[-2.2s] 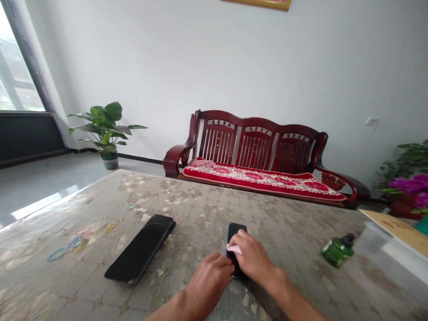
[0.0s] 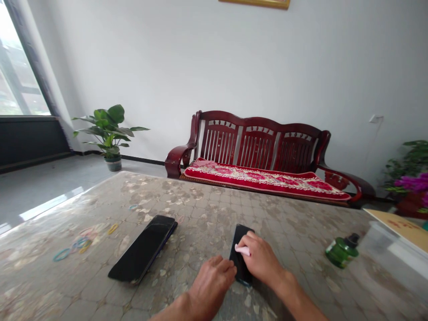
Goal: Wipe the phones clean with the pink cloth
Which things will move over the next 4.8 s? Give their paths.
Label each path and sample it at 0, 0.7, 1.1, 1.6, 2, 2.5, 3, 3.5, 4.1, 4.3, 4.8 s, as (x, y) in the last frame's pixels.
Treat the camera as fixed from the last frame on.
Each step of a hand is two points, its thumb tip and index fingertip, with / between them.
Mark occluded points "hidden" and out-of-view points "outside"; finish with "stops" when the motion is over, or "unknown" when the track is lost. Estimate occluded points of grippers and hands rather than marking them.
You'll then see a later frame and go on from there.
black smartphone with blue edge: (242, 255) (241, 253) (239, 252) (239, 255) (237, 257) (232, 254) (238, 249) stops
small pink cloth: (242, 250) (241, 250) (241, 250) (241, 253) (237, 258) (239, 257) (257, 240) (257, 236) (253, 237) (249, 241) (256, 240)
left hand: (231, 278)/(231, 284) (225, 267)/(233, 270) (230, 242)/(243, 238) (231, 245)/(245, 236) (217, 250)/(222, 243) (221, 268)/(225, 242) (230, 266)/(225, 242) (226, 263)/(226, 244) stops
right hand: (244, 246)/(240, 250) (242, 249)/(237, 251) (241, 246)/(239, 252) (240, 249)/(238, 253) (236, 253)/(234, 258) (240, 254)/(235, 258) (261, 240)/(254, 242) (262, 239)/(254, 239) (256, 237)/(249, 240) (253, 240)/(246, 242) (260, 241)/(254, 245)

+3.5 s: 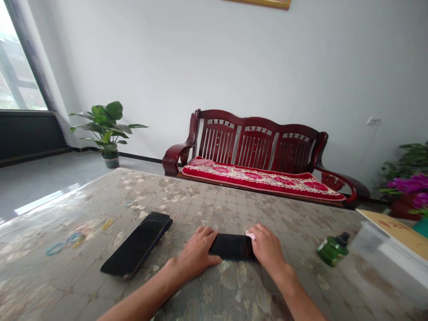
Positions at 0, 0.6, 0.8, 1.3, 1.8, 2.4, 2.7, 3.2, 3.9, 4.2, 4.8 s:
small pink cloth: (251, 235) (247, 235) (243, 239) (250, 238) (253, 246) (254, 250) (238, 261) (240, 261) (245, 245) (247, 246) (243, 249)
right hand: (255, 237)/(247, 237) (249, 235)/(243, 238) (246, 238)/(240, 240) (254, 239)/(247, 243) (258, 247)/(252, 249) (256, 250)/(251, 253) (242, 258)/(237, 261) (245, 258)/(238, 261) (246, 242)/(241, 247) (248, 243)/(242, 247) (244, 245)/(239, 249)

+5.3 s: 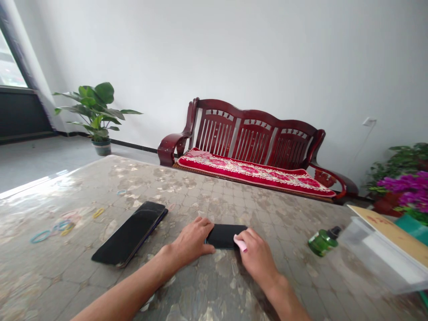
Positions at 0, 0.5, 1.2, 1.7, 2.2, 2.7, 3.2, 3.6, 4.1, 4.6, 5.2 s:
small pink cloth: (240, 243) (248, 235) (241, 241) (238, 243) (235, 237) (232, 237) (227, 224) (223, 215) (220, 224) (222, 222) (227, 230)
left hand: (212, 248)/(213, 233) (219, 254)/(211, 236) (226, 266)/(223, 261) (223, 273)/(219, 273) (221, 272)/(221, 271) (219, 267)/(218, 269) stops
right hand: (243, 239)/(237, 243) (250, 233)/(244, 236) (243, 237)/(239, 242) (237, 238)/(234, 244) (237, 233)/(231, 237) (234, 232)/(229, 236) (230, 222)/(224, 225) (226, 214)/(221, 217) (223, 223)/(217, 227) (224, 220)/(220, 226) (228, 226)/(224, 232)

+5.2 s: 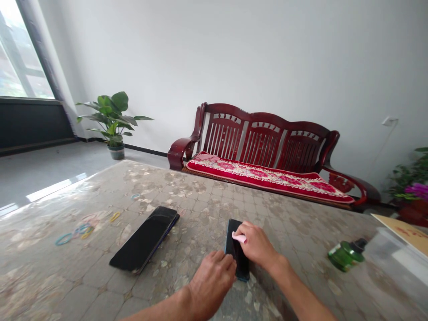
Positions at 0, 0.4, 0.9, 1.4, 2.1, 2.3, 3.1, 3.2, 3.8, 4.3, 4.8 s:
small pink cloth: (239, 237) (244, 230) (243, 230) (237, 231) (237, 235) (238, 243) (240, 250) (240, 251) (239, 251) (244, 244) (249, 236)
left hand: (232, 276)/(230, 278) (233, 276)/(231, 277) (233, 276)/(230, 277) (232, 277)/(230, 279) (231, 277)/(229, 281) (231, 277)/(229, 280) (224, 276)/(226, 273) (219, 261)/(223, 258) (226, 243)/(240, 237) (224, 253)/(229, 233) (229, 256)/(226, 236)
right hand: (240, 234)/(236, 240) (244, 227)/(241, 235) (244, 229)/(241, 236) (238, 228)/(235, 235) (240, 234)/(233, 237) (240, 239)/(236, 244) (245, 250)/(237, 252) (244, 250)/(237, 252) (242, 250)/(235, 251) (248, 242)/(240, 244) (254, 237)/(246, 237)

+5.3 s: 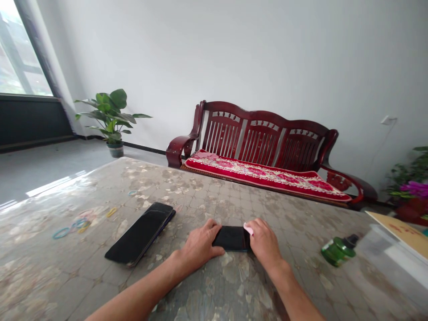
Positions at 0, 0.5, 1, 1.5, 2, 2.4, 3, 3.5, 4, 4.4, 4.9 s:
small pink cloth: (248, 228) (245, 232) (244, 232) (242, 234) (240, 236) (242, 237) (239, 242) (238, 242) (238, 243) (246, 238) (249, 240)
right hand: (254, 232)/(244, 229) (250, 233)/(241, 232) (249, 233)/(242, 233) (247, 233)/(240, 235) (247, 235)/(239, 236) (249, 237)/(240, 237) (246, 242)/(238, 241) (244, 241)/(237, 241) (245, 243)/(237, 243) (252, 239)/(244, 240) (256, 241)/(247, 242)

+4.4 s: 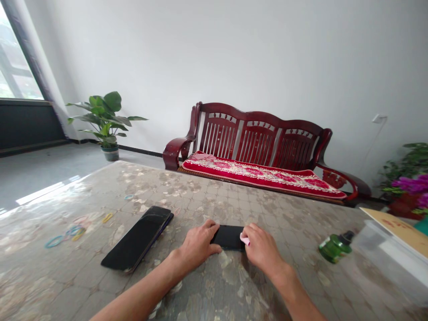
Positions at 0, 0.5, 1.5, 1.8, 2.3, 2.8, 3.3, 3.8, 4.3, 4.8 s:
small pink cloth: (245, 239) (248, 240) (251, 240) (240, 237) (243, 228) (246, 228) (243, 228) (246, 229) (244, 231) (253, 223)
left hand: (218, 248)/(221, 231) (218, 248)/(221, 230) (219, 248)/(220, 230) (219, 247)/(221, 232) (219, 247)/(221, 231) (219, 247)/(221, 232) (219, 247)/(221, 232) (219, 247)/(221, 231) (219, 247)/(220, 232) (222, 239)/(220, 235)
right hand: (250, 240)/(242, 241) (254, 242)/(246, 242) (257, 241)/(249, 243) (245, 236)/(237, 237) (248, 230)/(240, 229) (251, 230)/(242, 228) (247, 230)/(240, 231) (252, 232)/(244, 231) (250, 234)/(241, 233) (251, 222)/(248, 224)

